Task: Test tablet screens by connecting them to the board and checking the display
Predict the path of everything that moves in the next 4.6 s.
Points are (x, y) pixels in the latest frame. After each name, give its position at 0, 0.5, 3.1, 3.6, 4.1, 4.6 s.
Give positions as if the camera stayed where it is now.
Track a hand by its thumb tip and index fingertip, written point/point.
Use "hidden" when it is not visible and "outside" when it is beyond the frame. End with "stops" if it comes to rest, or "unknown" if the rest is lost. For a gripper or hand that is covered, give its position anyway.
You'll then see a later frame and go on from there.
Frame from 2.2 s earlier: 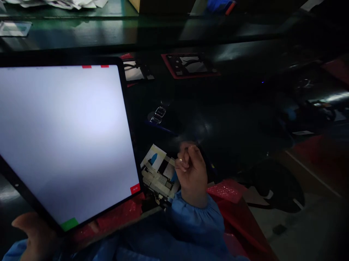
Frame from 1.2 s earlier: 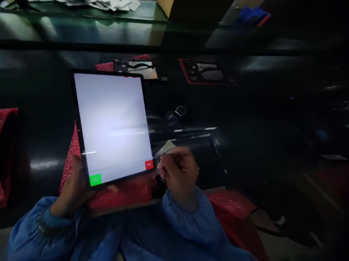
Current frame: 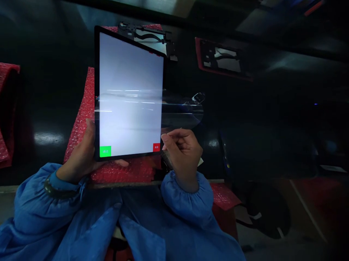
black tablet screen panel: (131, 98) (131, 97) (127, 103) (127, 111) (126, 113) (126, 114)
clear protective film: (158, 110) (158, 111) (145, 119) (138, 122) (130, 94) (131, 36)
left hand: (95, 116)/(124, 117) (95, 115)/(124, 116) (97, 113)/(128, 124) (111, 136)/(113, 134) (113, 141)/(111, 136) (112, 142)/(111, 137)
right hand: (161, 135)/(165, 135) (161, 134)/(165, 135) (158, 132)/(163, 133) (157, 131)/(160, 130) (157, 73)/(153, 83) (179, 91)/(178, 76)

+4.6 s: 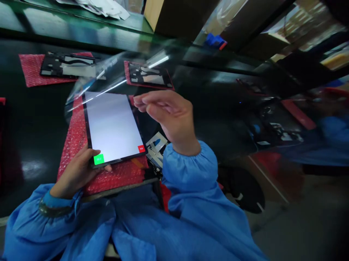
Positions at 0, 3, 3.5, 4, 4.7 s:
black tablet screen panel: (113, 128) (110, 111) (162, 115) (100, 143) (102, 136)
right hand: (144, 108)/(141, 100) (138, 157)/(119, 166) (162, 148)/(160, 132) (99, 177)/(104, 154) (143, 145)/(136, 145)

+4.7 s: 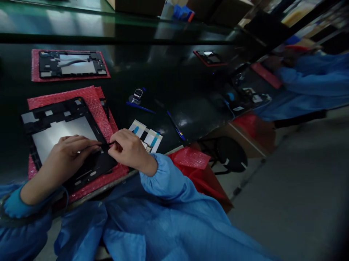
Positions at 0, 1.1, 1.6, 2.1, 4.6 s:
black tablet screen panel: (67, 141) (64, 150) (65, 148) (66, 145) (94, 57)
blue pen: (141, 107) (119, 150) (137, 102) stops
left hand: (95, 145)/(98, 147) (48, 140)/(30, 131) unknown
right hand: (118, 140)/(112, 142) (91, 151)/(105, 160) (133, 109)/(142, 111) (132, 98)/(136, 88) (124, 140)/(114, 137)

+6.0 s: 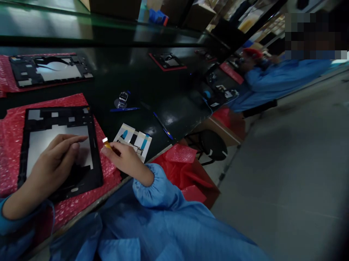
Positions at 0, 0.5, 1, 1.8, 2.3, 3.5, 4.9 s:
orange flex cable: (108, 146) (103, 146) (97, 151) (99, 150) (99, 151) (99, 155) (112, 151)
left hand: (79, 144)/(87, 139) (90, 152)/(88, 150) (90, 151)/(91, 150) (92, 152)/(89, 154) (93, 153)/(90, 155) (97, 157)/(96, 159) (20, 167)/(21, 154)
right hand: (101, 149)/(104, 149) (108, 142)/(99, 147) (104, 149)/(103, 164) (102, 150)/(102, 150) (103, 150)/(103, 152) (102, 155)/(101, 157) (83, 190)/(75, 185)

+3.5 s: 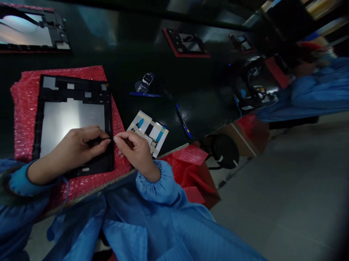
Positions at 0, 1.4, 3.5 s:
black tablet screen panel: (74, 123) (75, 127) (99, 103)
orange flex cable: (113, 139) (126, 137) (126, 137)
left hand: (109, 140)/(107, 142) (31, 135)/(32, 122) (36, 150)/(36, 131)
right hand: (115, 139)/(113, 141) (92, 171)/(85, 164) (154, 143)/(151, 129)

